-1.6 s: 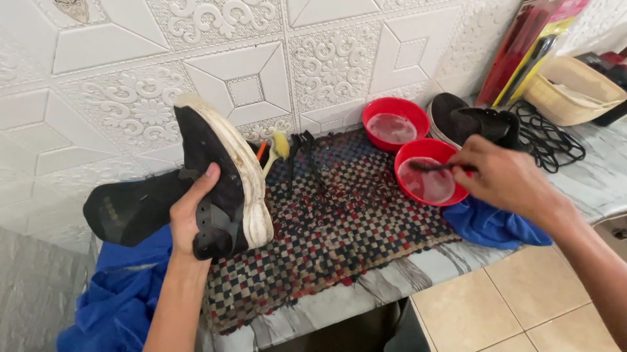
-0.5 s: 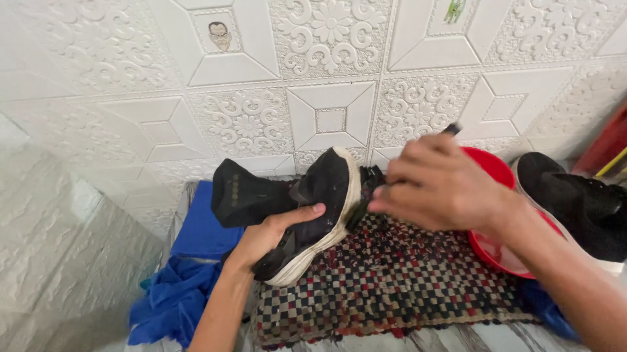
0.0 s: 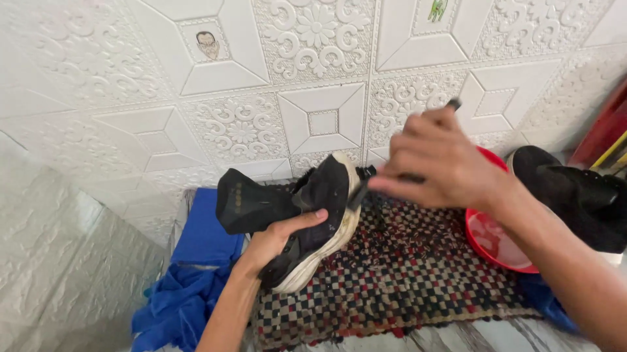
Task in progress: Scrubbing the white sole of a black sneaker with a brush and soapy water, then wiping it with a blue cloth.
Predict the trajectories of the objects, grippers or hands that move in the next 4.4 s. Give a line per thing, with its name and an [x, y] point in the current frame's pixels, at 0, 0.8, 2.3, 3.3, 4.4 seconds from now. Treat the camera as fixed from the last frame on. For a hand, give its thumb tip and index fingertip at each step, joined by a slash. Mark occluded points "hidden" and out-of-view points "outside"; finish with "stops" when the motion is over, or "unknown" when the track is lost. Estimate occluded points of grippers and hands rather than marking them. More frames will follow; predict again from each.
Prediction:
black sneaker with white sole: [313, 221] [316, 226] [290, 207] [316, 220] [319, 225]
slim black scrubbing brush: [403, 156] [406, 152] [534, 219] [422, 155] [392, 189]
left hand: [302, 235]/[323, 215] [316, 229]/[327, 219] [288, 197]/[295, 176] [309, 233]/[322, 214] [311, 240]/[324, 215]
right hand: [371, 193]/[384, 180] [376, 191]/[391, 177] [540, 225]/[536, 207] [382, 178]/[406, 172] [351, 225]/[382, 213]

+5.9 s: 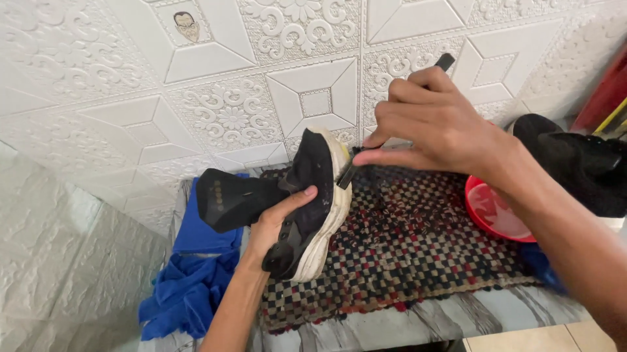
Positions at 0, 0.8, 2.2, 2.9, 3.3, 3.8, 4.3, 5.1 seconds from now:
black sneaker with white sole: [308, 205] [306, 204] [306, 207] [307, 204] [309, 208] [310, 207] [299, 205] [290, 202]
slim black scrubbing brush: [392, 124] [384, 125] [364, 168] [384, 121] [372, 174] [396, 97] [495, 137] [535, 201]
left hand: [305, 218]/[312, 192] [308, 217]/[311, 187] [308, 221]/[312, 192] [308, 222]/[312, 192] [306, 221]/[312, 197] [307, 226]/[313, 199] [299, 224]/[297, 192] [289, 214]/[286, 187]
right hand: [353, 161]/[379, 141] [350, 167]/[368, 146] [328, 207]/[350, 188] [343, 161]/[372, 140] [335, 212]/[363, 196] [365, 138]/[376, 118] [501, 141]/[483, 136] [545, 212]/[533, 195]

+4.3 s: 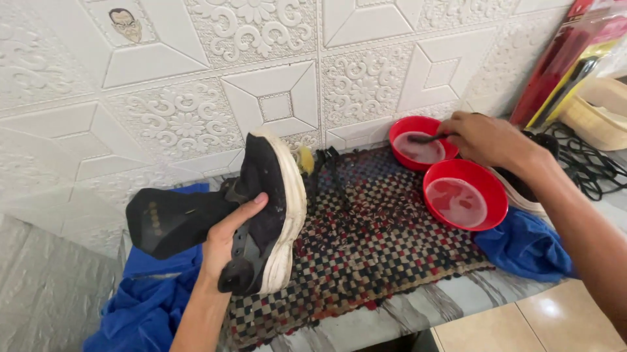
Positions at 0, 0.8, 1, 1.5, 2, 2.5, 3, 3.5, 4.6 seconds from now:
black sneaker with white sole: [265, 213] [255, 211] [263, 213] [280, 222] [285, 221] [288, 223] [285, 221] [276, 220] [271, 221]
slim black scrubbing brush: [446, 135] [484, 192] [477, 176] [370, 147] [356, 151] [350, 138] [345, 152] [337, 185] [350, 149]
left hand: [265, 233]/[261, 199] [254, 223]/[250, 195] [265, 228]/[259, 198] [283, 242]/[284, 211] [276, 232]/[290, 213] [280, 236]/[292, 213] [274, 226]/[292, 211] [278, 234]/[280, 206] [276, 236]/[272, 205]
right hand: [452, 139]/[436, 135] [492, 201]/[481, 186] [487, 186]/[478, 168] [334, 192]/[345, 157] [328, 204]/[346, 168] [325, 195]/[341, 159] [319, 204]/[338, 170] [306, 231]/[326, 197] [319, 201]/[344, 168]

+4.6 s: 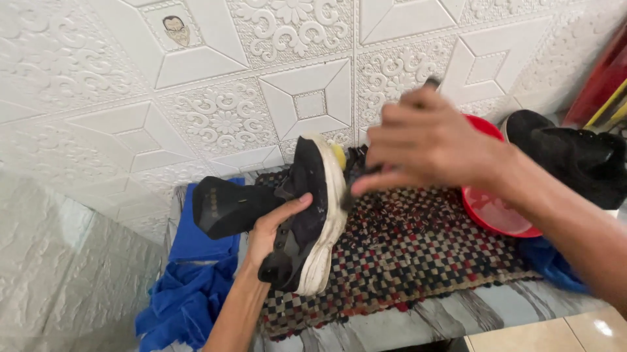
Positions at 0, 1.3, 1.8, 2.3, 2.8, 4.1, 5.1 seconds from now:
black sneaker with white sole: [305, 215] [303, 218] [303, 219] [302, 220] [293, 215] [322, 204] [319, 207]
slim black scrubbing brush: [388, 146] [400, 149] [387, 162] [383, 108] [493, 120] [471, 175] [376, 162]
left hand: [309, 230]/[306, 199] [308, 230]/[306, 200] [306, 232]/[305, 204] [305, 232]/[304, 206] [293, 218]/[290, 193] [315, 186]/[321, 177] [321, 204]/[318, 179]
right hand: [354, 197]/[381, 164] [353, 181]/[395, 158] [355, 202]/[366, 172] [349, 135]/[378, 117] [500, 124]/[497, 117] [477, 190]/[460, 171] [343, 194]/[358, 188]

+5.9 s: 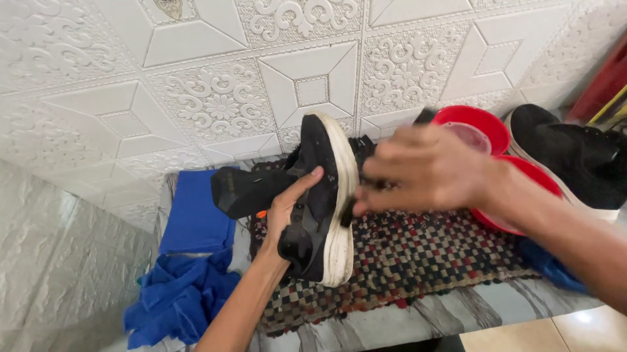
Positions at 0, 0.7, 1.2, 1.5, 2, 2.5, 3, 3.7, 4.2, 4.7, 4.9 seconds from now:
slim black scrubbing brush: [384, 170] [397, 159] [491, 140] [524, 136] [548, 187] [412, 171] [391, 132] [397, 97] [394, 99] [388, 115] [374, 156]
left hand: [321, 199]/[319, 171] [323, 204]/[319, 173] [312, 196]/[310, 171] [304, 201]/[304, 177] [308, 206]/[310, 185] [319, 206]/[325, 185] [325, 207]/[331, 184] [320, 205]/[327, 185] [325, 213]/[330, 189] [318, 206]/[320, 181] [314, 201]/[315, 176]
right hand: [348, 198]/[366, 193] [368, 209]/[381, 181] [493, 142]/[480, 137] [532, 141]/[523, 131] [553, 199]/[549, 184] [380, 194]/[391, 187] [355, 176]/[381, 169] [367, 154]/[381, 132] [362, 157]/[381, 134] [347, 154]/[389, 138] [341, 197]/[355, 176]

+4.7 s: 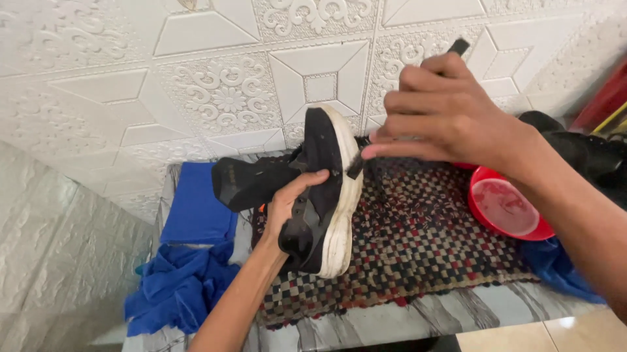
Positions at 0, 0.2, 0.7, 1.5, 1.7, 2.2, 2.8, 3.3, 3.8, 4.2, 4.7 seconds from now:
slim black scrubbing brush: [403, 111] [385, 153] [377, 160] [378, 159] [374, 180] [455, 88] [498, 128] [548, 201] [572, 185] [407, 191] [388, 162]
left hand: [324, 201]/[327, 177] [319, 196]/[322, 171] [308, 187]/[310, 160] [320, 191]/[321, 168] [320, 191]/[321, 168] [315, 188]/[314, 166] [316, 200]/[319, 188] [311, 199]/[317, 188] [309, 195]/[313, 185] [314, 197]/[316, 186] [317, 198]/[321, 188]
right hand: [359, 150]/[402, 135] [350, 193]/[365, 172] [340, 196]/[364, 185] [342, 180]/[367, 170] [336, 210]/[358, 198] [417, 103]/[442, 80] [505, 133]/[491, 123] [556, 209]/[557, 194] [588, 197]/[586, 180] [375, 197]/[382, 203] [349, 185]/[366, 190]

